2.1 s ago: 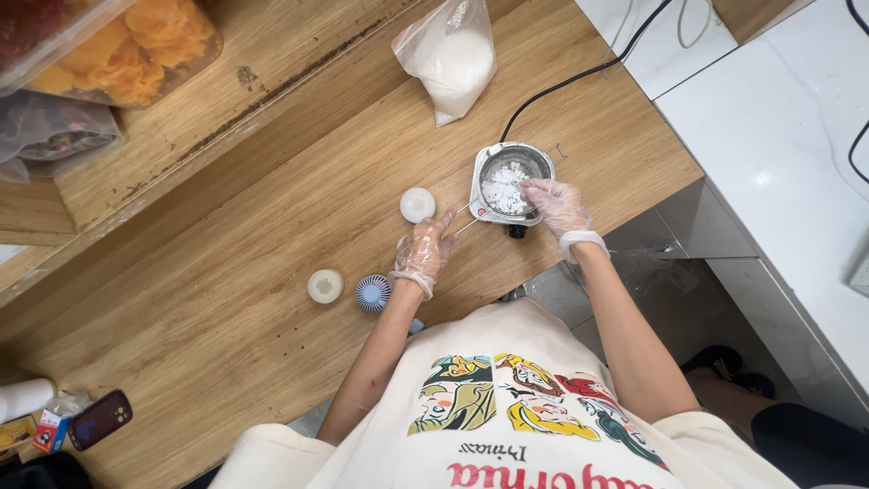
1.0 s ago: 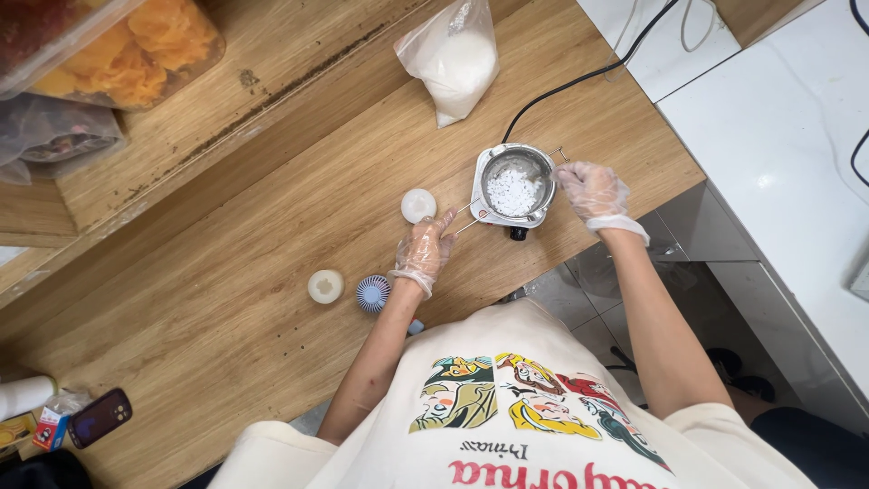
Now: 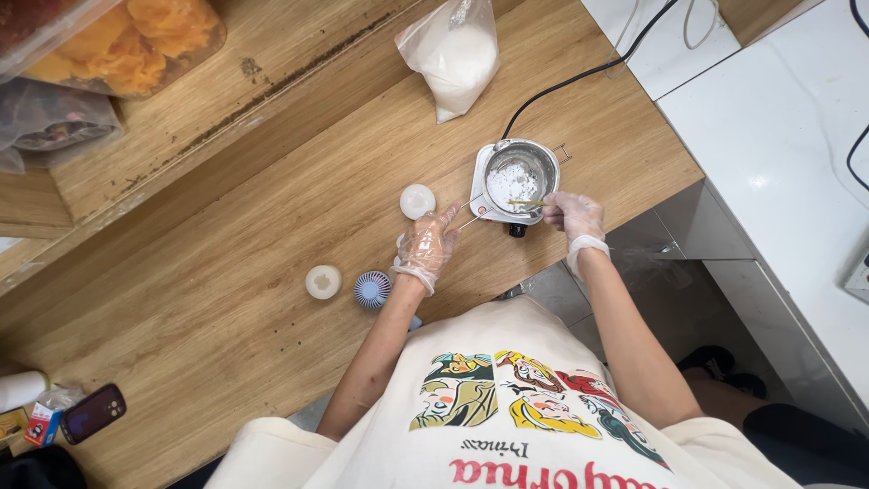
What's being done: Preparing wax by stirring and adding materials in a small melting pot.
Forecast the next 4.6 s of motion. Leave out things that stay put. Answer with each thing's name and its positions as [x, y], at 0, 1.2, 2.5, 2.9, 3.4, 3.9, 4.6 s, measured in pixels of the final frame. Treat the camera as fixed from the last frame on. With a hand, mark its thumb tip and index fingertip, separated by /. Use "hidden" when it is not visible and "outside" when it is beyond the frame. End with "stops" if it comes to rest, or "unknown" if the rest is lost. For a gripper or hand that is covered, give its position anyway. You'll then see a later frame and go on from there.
small gold stirring spoon: [528, 202] [526, 199] [540, 185] [532, 170] [538, 162] [544, 176] [554, 174]
left hand: [459, 232]/[458, 205] [457, 234]/[458, 206] [457, 231]/[457, 206] [458, 229]/[458, 205] [458, 232]/[458, 206] [461, 233]/[456, 208] [457, 244]/[441, 210]
right hand: [557, 193]/[550, 199] [555, 193]/[547, 196] [554, 188]/[550, 193] [550, 178]/[542, 180] [554, 175]/[550, 169] [556, 183]/[553, 189] [570, 183]/[568, 179]

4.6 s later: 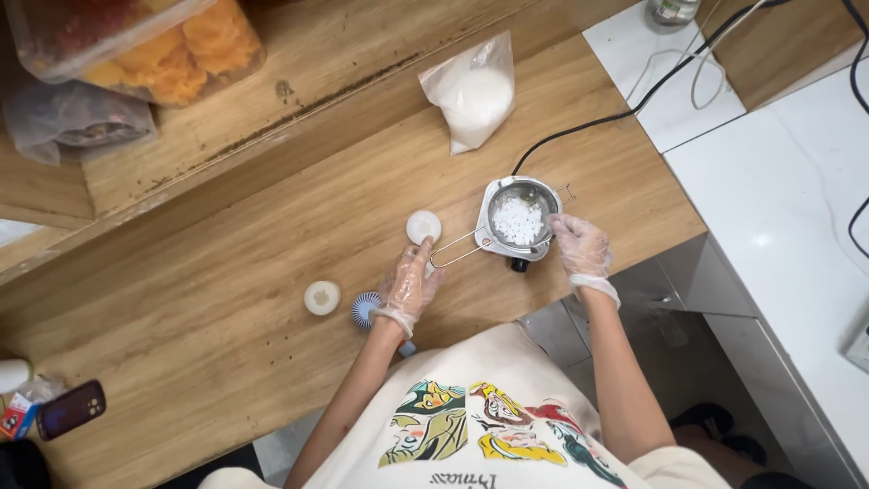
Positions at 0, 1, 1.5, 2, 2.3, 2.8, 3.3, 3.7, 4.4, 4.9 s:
small gold stirring spoon: [540, 211] [522, 239] [535, 223] [530, 223] [538, 222] [520, 232] [525, 220] [538, 208] [538, 203] [526, 219]
left hand: [440, 270]/[428, 234] [445, 268]/[443, 242] [449, 268]/[442, 243] [450, 268]/[441, 247] [451, 268]/[443, 247] [455, 266]/[443, 249] stops
right hand: [554, 222]/[553, 217] [545, 236]/[537, 236] [544, 229]/[543, 228] [546, 231]/[542, 228] [547, 224]/[546, 222] [543, 226]/[540, 229] [538, 213]/[536, 216] [555, 209]/[554, 209] [552, 215]/[553, 214] [545, 218]/[540, 221]

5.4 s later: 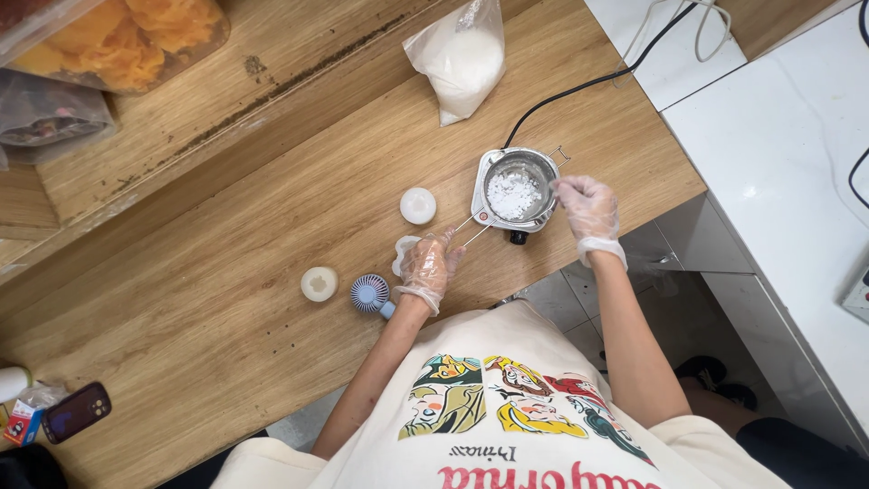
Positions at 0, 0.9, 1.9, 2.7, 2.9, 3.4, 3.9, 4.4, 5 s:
small gold stirring spoon: [543, 179] [547, 195] [517, 207] [540, 183] [539, 182] [537, 187] [538, 190] [536, 186] [536, 194]
right hand: [555, 189]/[552, 189] [564, 193]/[556, 200] [542, 202]/[540, 203] [565, 184]/[561, 183] [564, 187]/[562, 184] [566, 182]/[564, 183] [561, 185]/[560, 184] [559, 181]/[558, 182] [550, 185]/[549, 188]

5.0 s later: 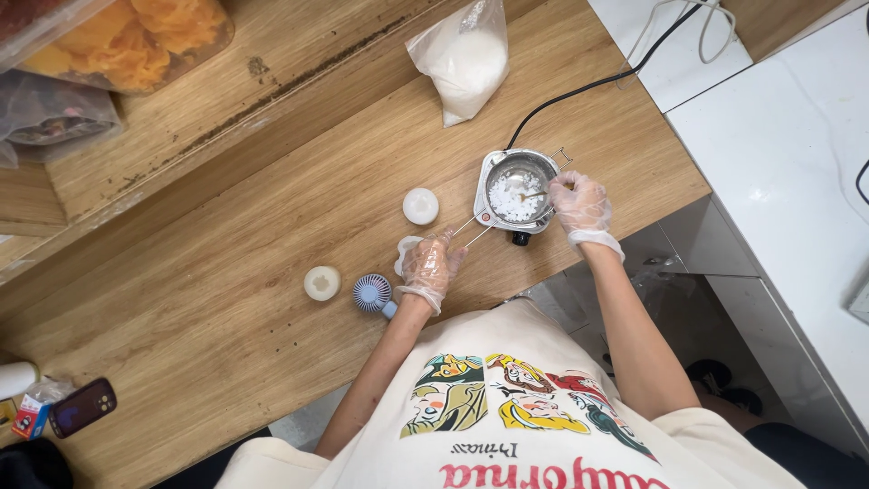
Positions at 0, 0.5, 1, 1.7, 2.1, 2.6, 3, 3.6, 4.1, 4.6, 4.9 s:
small gold stirring spoon: [538, 194] [537, 184] [541, 188] [539, 186] [543, 178] [550, 182] [554, 197] [533, 208] [537, 176] [553, 192] [534, 208]
left hand: [472, 246]/[451, 229] [466, 250]/[441, 225] [455, 258]/[434, 228] [451, 256]/[433, 229] [448, 255]/[431, 228] [455, 253]/[449, 233] [468, 241]/[450, 250] [464, 226]/[451, 242] stops

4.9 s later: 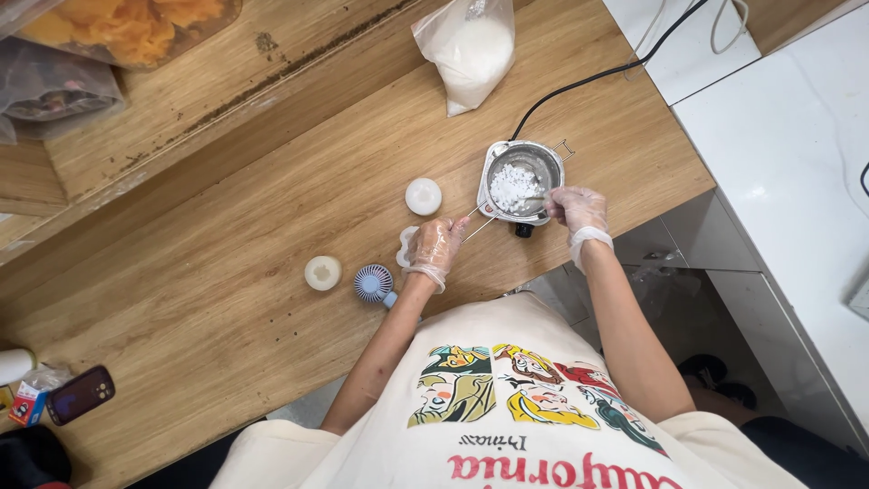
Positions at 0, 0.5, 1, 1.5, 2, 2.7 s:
small gold stirring spoon: [536, 198] [540, 173] [552, 180] [551, 173] [545, 179] [542, 190]
right hand: [555, 192]/[552, 194] [559, 173]/[555, 173] [572, 181]/[567, 180] [571, 175]/[566, 174] [561, 186]/[559, 182] [570, 205]/[567, 200]

